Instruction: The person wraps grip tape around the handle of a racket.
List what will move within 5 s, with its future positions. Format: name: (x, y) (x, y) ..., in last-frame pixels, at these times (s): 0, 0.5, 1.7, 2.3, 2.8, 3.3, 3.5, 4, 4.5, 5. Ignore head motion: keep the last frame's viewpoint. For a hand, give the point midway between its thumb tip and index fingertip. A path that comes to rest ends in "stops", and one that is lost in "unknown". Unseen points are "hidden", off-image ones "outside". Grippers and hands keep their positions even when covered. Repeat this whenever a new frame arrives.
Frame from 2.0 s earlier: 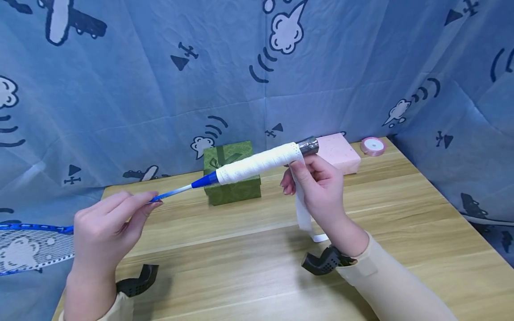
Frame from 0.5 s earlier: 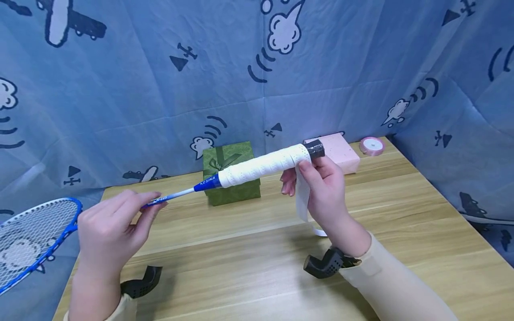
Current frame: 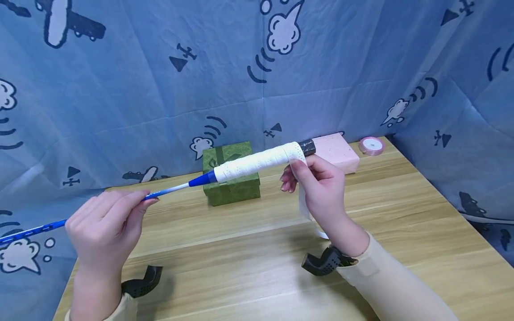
right hand: (300, 168) (298, 165) (302, 160) (298, 163) (300, 162) (299, 154) (302, 156) (298, 154) (302, 155) (304, 158)

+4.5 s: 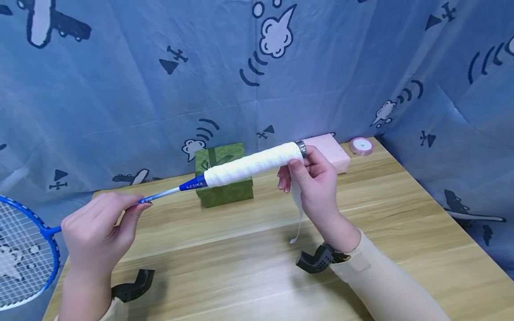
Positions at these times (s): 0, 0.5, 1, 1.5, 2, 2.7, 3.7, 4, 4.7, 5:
left hand: (153, 201) (160, 206) (159, 205) (161, 208) (161, 209) (163, 206) stops

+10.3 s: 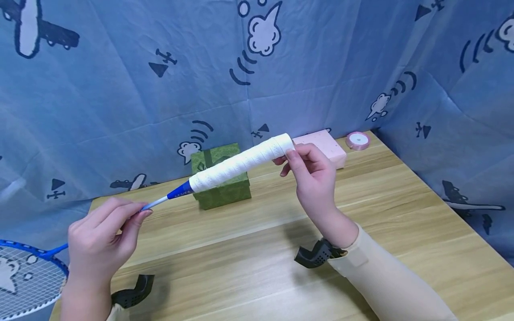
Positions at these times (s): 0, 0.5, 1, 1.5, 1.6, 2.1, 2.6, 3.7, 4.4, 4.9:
right hand: (296, 155) (294, 157) (297, 155) (292, 152) (293, 150) (294, 151) (293, 153) (300, 151) (298, 155) (312, 139)

